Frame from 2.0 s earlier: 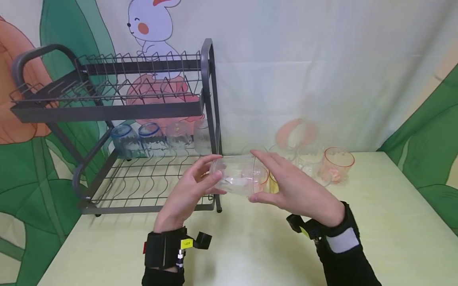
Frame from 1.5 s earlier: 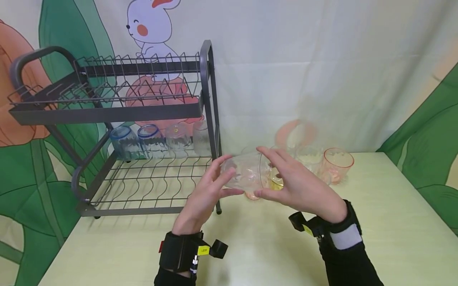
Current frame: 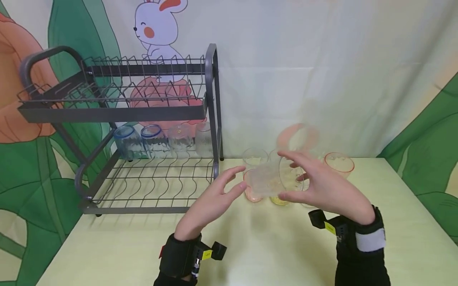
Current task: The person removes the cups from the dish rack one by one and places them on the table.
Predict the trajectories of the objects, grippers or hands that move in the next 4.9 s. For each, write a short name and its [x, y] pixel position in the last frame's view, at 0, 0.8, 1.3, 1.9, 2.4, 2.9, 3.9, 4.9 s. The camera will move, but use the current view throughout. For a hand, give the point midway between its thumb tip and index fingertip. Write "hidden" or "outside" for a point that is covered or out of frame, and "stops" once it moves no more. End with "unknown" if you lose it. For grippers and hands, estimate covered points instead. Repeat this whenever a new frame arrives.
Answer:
clear glass cup: [273, 178] [335, 168] [357, 178] [346, 186] [338, 190] [339, 192] [338, 191] [346, 195]
left hand: [240, 171] [211, 163] [196, 135] [198, 126] [205, 126] [209, 120] [210, 129] [194, 127]
right hand: [268, 171] [323, 158] [336, 163] [325, 172] [319, 174] [320, 177] [319, 177] [304, 161]

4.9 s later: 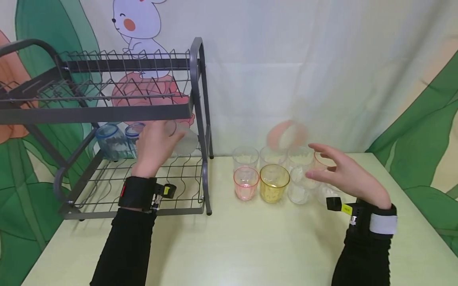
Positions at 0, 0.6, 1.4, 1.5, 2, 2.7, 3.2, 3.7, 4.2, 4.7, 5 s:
frosted textured cup: [182, 140] [152, 155] [183, 164] [196, 166] [229, 167] [239, 169] [238, 171] [241, 190] [247, 204] stops
left hand: [182, 125] [141, 142] [164, 149] [176, 149] [207, 154] [222, 161] [225, 164] [219, 169] [199, 167] [181, 147] [180, 136]
right hand: [294, 157] [284, 164] [262, 168] [257, 170] [245, 164] [243, 158] [241, 162] [233, 179] [233, 191] stops

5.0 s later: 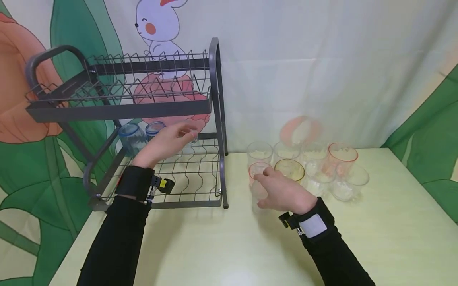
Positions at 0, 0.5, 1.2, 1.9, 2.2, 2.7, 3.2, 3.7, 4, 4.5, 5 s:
clear faceted cup: [186, 144] [186, 144] [188, 137] [193, 143] [194, 147] [189, 153] [193, 161] [232, 165] [241, 168] [259, 178] [257, 173]
left hand: [197, 132] [195, 124] [193, 131] [196, 132] [193, 133] [181, 140] [181, 150] [205, 156] [215, 158] [227, 163] [234, 162]
right hand: [248, 185] [248, 186] [251, 180] [276, 164] [281, 162] [289, 159] [296, 158] [294, 157] [286, 157] [269, 162] [258, 166]

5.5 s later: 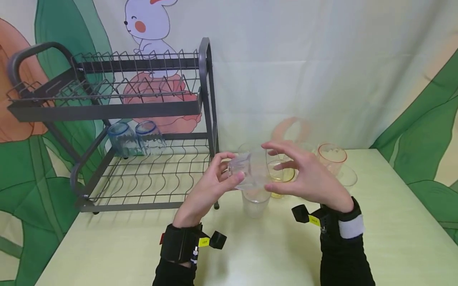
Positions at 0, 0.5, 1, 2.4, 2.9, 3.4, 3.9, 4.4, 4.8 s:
clear faceted cup: [252, 168] [261, 172] [299, 183] [279, 199] [277, 203] [278, 201] [279, 202] [275, 201] [275, 201]
light blue cup with dark blue rim: [150, 137] [150, 137] [150, 137] [150, 137] [153, 136] [155, 138] [155, 139] [159, 143] [160, 142]
left hand: [234, 162] [233, 166] [204, 155] [155, 125] [156, 124] [161, 130] stops
right hand: [255, 165] [262, 166] [287, 173] [266, 188] [264, 192] [263, 191] [261, 182] [268, 168] [267, 166]

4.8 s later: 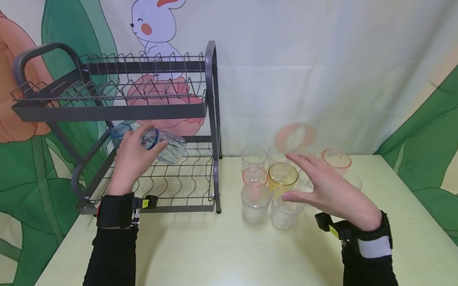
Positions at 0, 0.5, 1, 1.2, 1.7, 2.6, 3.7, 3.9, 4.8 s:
light blue cup with dark blue rim: [165, 146] [173, 157] [191, 160] [198, 162] [226, 169] [234, 172] [261, 166] [279, 163] [333, 186]
left hand: [162, 133] [169, 147] [177, 151] [184, 152] [207, 157] [216, 157] [207, 164] [189, 159] [144, 140]
right hand: [272, 171] [271, 175] [266, 174] [262, 173] [239, 171] [234, 172] [259, 167] [277, 165] [313, 183]

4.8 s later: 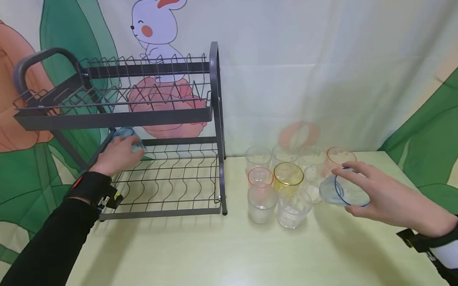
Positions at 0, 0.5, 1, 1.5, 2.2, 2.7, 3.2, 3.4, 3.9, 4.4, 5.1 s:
light blue cup with dark blue rim: [343, 189] [343, 198] [330, 205] [327, 207] [327, 208] [328, 213] [328, 213] [328, 213] [328, 213] hidden hidden
gray-blue ribbed cup: [129, 139] [135, 145] [136, 146] [136, 146] [141, 148] [143, 146] [157, 144] [166, 148] [181, 156] [193, 161] [240, 171]
left hand: [148, 143] [142, 134] [139, 136] [139, 139] [145, 137] [142, 135] [153, 134] [161, 137] [170, 146] [177, 155] [217, 159]
right hand: [321, 184] [319, 194] [310, 201] [307, 202] [303, 201] [299, 193] [292, 190] [287, 188] [278, 185] [267, 178] [254, 175]

